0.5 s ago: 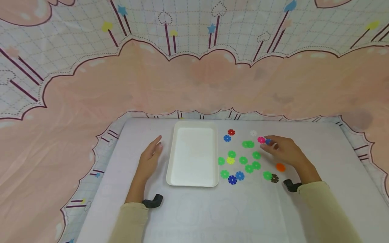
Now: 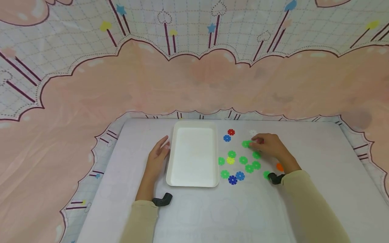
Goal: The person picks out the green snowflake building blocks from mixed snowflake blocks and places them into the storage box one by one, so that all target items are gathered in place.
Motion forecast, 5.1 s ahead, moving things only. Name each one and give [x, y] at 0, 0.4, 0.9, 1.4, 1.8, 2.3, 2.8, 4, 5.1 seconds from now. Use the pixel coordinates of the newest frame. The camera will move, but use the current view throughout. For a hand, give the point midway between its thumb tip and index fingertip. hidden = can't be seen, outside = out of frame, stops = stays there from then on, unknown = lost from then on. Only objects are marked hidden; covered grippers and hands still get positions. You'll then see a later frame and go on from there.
green snowflake block: [250, 144] [250, 144] [249, 143] [237, 138] [220, 136] [200, 136] [191, 137] [185, 136] [183, 136]
right hand: [247, 143] [245, 144] [245, 142] [233, 137] [216, 135] [197, 136] [188, 136] [184, 136] [184, 136]

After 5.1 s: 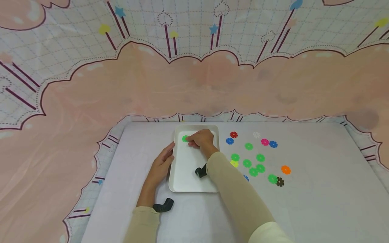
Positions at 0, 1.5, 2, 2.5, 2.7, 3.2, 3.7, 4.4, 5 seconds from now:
right hand: [186, 139] [185, 139] [184, 137] [189, 134] [193, 135] [211, 141] [220, 151] [219, 162] [221, 164]

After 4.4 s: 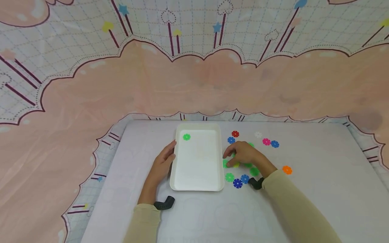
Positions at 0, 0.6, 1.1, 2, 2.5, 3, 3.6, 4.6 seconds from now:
green snowflake block: [226, 163] [226, 164] [227, 164] [229, 163] [229, 159] [227, 152] [214, 146] [195, 136]
right hand: [220, 162] [222, 164] [223, 164] [226, 161] [224, 158] [223, 151] [210, 145] [193, 136]

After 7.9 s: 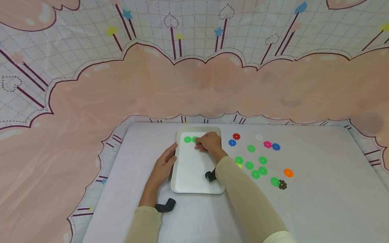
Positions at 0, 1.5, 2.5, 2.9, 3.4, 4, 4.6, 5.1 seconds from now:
green snowflake block: [239, 160] [239, 160] [239, 160] [239, 160] [239, 160] [239, 159] [239, 156] [233, 148]
right hand: [194, 140] [210, 139] [231, 155] [233, 160] [233, 160] [234, 160] [232, 156] [228, 148]

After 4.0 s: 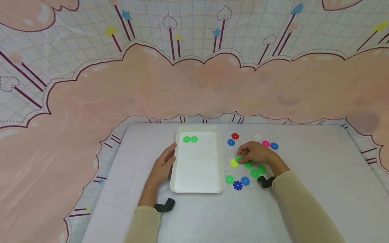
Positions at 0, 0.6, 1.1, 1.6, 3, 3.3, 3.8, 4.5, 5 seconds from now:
green snowflake block: [238, 159] [237, 156] [232, 147] [221, 142] [192, 144] [190, 146] [187, 147] stops
right hand: [233, 159] [231, 156] [226, 147] [214, 139] [189, 144] [188, 145] stops

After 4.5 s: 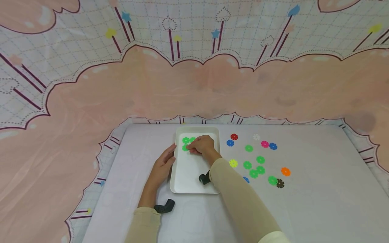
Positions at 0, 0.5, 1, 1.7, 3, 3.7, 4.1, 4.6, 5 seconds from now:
right hand: [185, 146] [186, 146] [186, 147] [186, 147] [217, 157] [225, 177] [225, 178] [226, 178] [229, 177]

